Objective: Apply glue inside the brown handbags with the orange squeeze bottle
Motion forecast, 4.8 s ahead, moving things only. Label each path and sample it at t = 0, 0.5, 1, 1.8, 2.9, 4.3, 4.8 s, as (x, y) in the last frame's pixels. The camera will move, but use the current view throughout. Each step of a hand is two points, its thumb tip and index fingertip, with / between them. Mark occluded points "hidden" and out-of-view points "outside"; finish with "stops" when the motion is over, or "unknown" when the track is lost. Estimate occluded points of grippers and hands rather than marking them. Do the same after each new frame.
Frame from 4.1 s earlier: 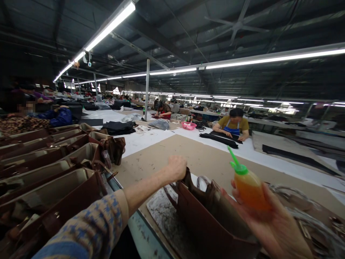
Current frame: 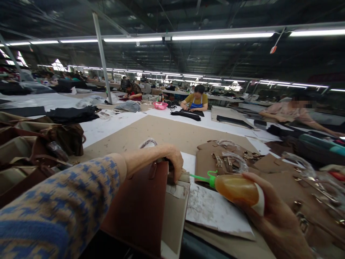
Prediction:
orange squeeze bottle with green nozzle: (237, 190) (232, 201) (232, 204) (226, 200) (210, 228) (206, 200) (198, 201)
dark brown handbag with beige lining: (147, 205) (145, 210) (146, 210) (149, 199) (148, 197) hidden hidden
right hand: (237, 196)/(242, 175) (233, 211)/(234, 187) (237, 213)/(235, 195) (226, 207)/(229, 187) (221, 236)/(211, 217) (205, 202)/(210, 188) (200, 206)/(201, 192)

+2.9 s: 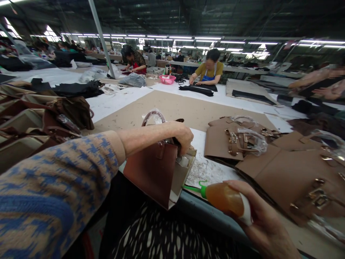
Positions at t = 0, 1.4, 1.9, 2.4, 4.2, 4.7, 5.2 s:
orange squeeze bottle with green nozzle: (225, 199) (218, 172) (210, 173) (211, 176) (212, 178) (211, 180) (209, 192)
dark brown handbag with beige lining: (159, 167) hidden hidden (152, 165) (150, 170) stops
right hand: (236, 206)/(228, 189) (219, 175)/(224, 162) (211, 177)/(214, 166) (211, 179)/(214, 168) (213, 178)/(215, 170) (211, 180)/(213, 171) (209, 192)/(210, 181)

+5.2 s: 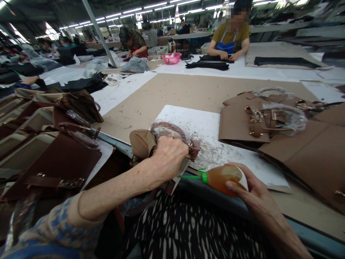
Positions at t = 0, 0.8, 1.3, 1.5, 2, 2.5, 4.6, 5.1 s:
orange squeeze bottle with green nozzle: (225, 179) (222, 195) (224, 194) (222, 199) (222, 202) (225, 175) hidden hidden
dark brown handbag with beige lining: (158, 161) (158, 161) (158, 161) (158, 161) (158, 161) (157, 157) (175, 135) (172, 142)
right hand: (226, 179)/(226, 167) (222, 194)/(223, 179) (225, 191)/(225, 179) (225, 196)/(224, 184) (224, 199)/(224, 185) (224, 179)/(230, 165) unknown

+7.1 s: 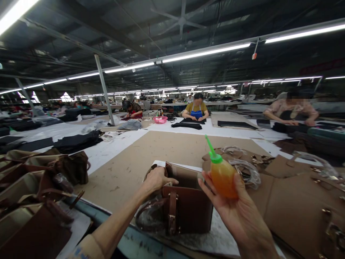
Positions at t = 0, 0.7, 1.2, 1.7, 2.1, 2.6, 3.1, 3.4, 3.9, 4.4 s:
orange squeeze bottle with green nozzle: (223, 177) (221, 176) (222, 181) (249, 204) (261, 227) (237, 218) (225, 216) (221, 228) (225, 228) (223, 205)
dark brown handbag with beige lining: (178, 201) (182, 198) (181, 199) (186, 190) (161, 207) (144, 251) (139, 254) (138, 255) (139, 251) (151, 213)
left hand: (177, 182)/(165, 179) (172, 174)/(169, 175) (167, 176)/(167, 177) (173, 161)/(175, 160) (176, 165)/(176, 166) (172, 196)/(175, 198) (167, 202)/(167, 204) (167, 204)/(165, 203) (169, 200)/(168, 203) (172, 184)/(174, 182)
right hand: (236, 171)/(223, 166) (231, 170)/(220, 164) (233, 173)/(219, 168) (265, 196)/(243, 188) (266, 222)/(257, 208) (237, 229)/(241, 199) (228, 227)/(229, 200) (226, 238)/(223, 214) (229, 240)/(227, 214) (223, 214)/(228, 192)

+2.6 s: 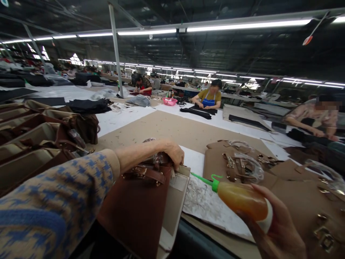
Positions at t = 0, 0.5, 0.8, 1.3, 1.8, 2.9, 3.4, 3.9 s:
orange squeeze bottle with green nozzle: (243, 201) (230, 197) (224, 206) (227, 207) (228, 189) (217, 187) (211, 200) (206, 212)
dark brown handbag with beige lining: (146, 205) (142, 206) (141, 207) (142, 205) (154, 180) stops
left hand: (176, 170)/(178, 173) (171, 174)/(171, 176) (170, 175)/(169, 174) (173, 173)/(171, 175) (178, 160)/(178, 160) stops
right hand: (242, 210)/(251, 187) (231, 207)/(238, 186) (227, 214)/(230, 195) (229, 216)/(233, 197) (226, 196)/(236, 179) (216, 191)/(222, 177) (212, 205)/(215, 190) (206, 218)/(210, 200)

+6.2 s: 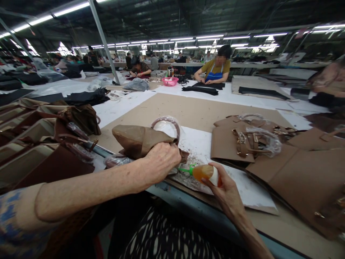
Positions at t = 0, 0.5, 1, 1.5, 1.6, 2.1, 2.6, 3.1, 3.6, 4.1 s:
orange squeeze bottle with green nozzle: (205, 174) (207, 177) (208, 180) (205, 187) (205, 189) (206, 196) (204, 198) (205, 195) (202, 184) (204, 186)
right hand: (203, 177)/(208, 165) (206, 179)/(211, 168) (208, 179)/(211, 170) (206, 186)/(207, 176) (206, 187)/(207, 176) (208, 195)/(208, 182) (207, 195)/(206, 185) (206, 194)/(210, 183) (201, 187)/(206, 175) (201, 188)/(208, 177)

